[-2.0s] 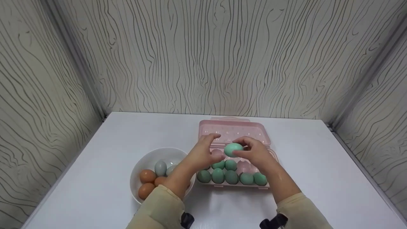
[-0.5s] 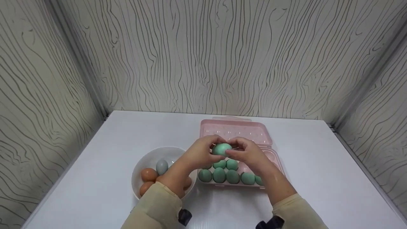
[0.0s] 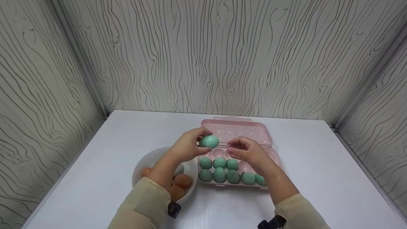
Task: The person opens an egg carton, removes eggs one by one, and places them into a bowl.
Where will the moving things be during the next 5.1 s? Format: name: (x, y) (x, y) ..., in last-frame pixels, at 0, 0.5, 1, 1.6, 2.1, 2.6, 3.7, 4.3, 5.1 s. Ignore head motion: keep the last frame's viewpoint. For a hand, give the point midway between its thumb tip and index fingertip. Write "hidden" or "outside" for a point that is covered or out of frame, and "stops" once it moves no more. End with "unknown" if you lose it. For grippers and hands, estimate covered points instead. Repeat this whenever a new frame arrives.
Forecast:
mint green egg: (209, 142) (189, 138) (181, 149) (173, 157) stops
left hand: (218, 148) (197, 144) (188, 155) (181, 164) (179, 166) (180, 164) (181, 166) (187, 155) (213, 148)
right hand: (233, 153) (233, 153) (235, 153) (236, 153) (237, 154) (236, 155) (238, 156) stops

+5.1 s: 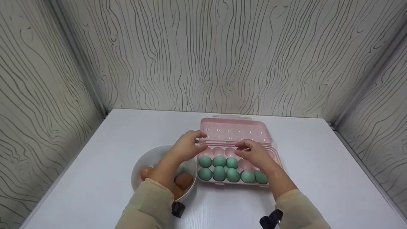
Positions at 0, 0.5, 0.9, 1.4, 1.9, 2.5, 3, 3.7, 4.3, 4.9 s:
mint green egg: (232, 163) (232, 163) (232, 163) (231, 162) (232, 161) (233, 155) (231, 146) (224, 147) (216, 146) (196, 138)
left hand: (212, 147) (224, 155) (224, 158) (225, 159) (226, 160) (224, 157) (225, 150) (228, 151) (224, 150) (204, 142)
right hand: (240, 155) (236, 161) (235, 165) (234, 165) (235, 166) (236, 158) (235, 148) (229, 150) (227, 148) (232, 147)

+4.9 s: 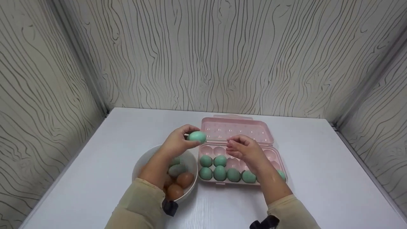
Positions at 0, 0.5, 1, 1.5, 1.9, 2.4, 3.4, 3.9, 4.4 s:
mint green egg: (197, 137) (174, 139) (165, 147) (164, 151) (165, 153) (165, 153) hidden hidden (160, 154)
left hand: (206, 142) (183, 145) (172, 152) (168, 156) (168, 155) (166, 156) (171, 150) (183, 146) (203, 145)
right hand: (233, 147) (234, 148) (235, 148) (235, 149) (235, 149) (236, 150) (238, 148) (241, 147) (242, 146)

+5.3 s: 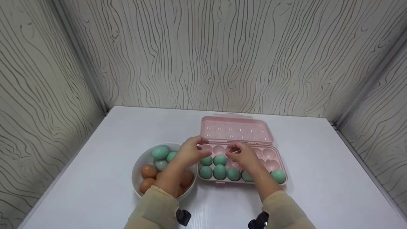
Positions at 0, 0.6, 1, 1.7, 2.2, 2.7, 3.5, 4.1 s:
mint green egg: (220, 160) (220, 160) (220, 160) (219, 160) (220, 157) (222, 149) (220, 149) (217, 148)
left hand: (215, 152) (217, 153) (217, 154) (214, 153) (215, 153) (216, 153) (226, 153) (226, 154)
right hand: (231, 156) (225, 162) (224, 162) (225, 164) (225, 160) (228, 153) stops

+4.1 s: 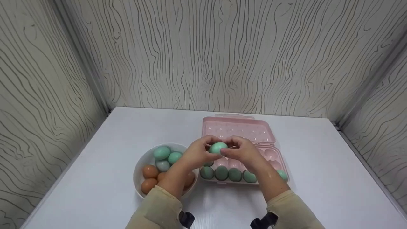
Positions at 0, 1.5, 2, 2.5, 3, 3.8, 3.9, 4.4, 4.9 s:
mint green egg: (218, 149) (185, 153) (186, 157) (186, 160) stops
left hand: (227, 154) (191, 160) (192, 164) (191, 165) (192, 165) (199, 144) (201, 143) (214, 154) (218, 161)

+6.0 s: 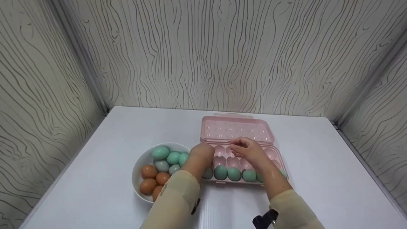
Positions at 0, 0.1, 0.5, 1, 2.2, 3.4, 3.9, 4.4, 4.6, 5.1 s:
mint green egg: hidden hidden (210, 155) (205, 146) (173, 151) (168, 163) (167, 165) (165, 167) (165, 167) hidden
left hand: (213, 166) (213, 166) (216, 159) (213, 151) (180, 157) (179, 164) unknown
right hand: (234, 150) (234, 150) (236, 150) (241, 149) (241, 150) (241, 151) (241, 151) (242, 151) (243, 151) (252, 152)

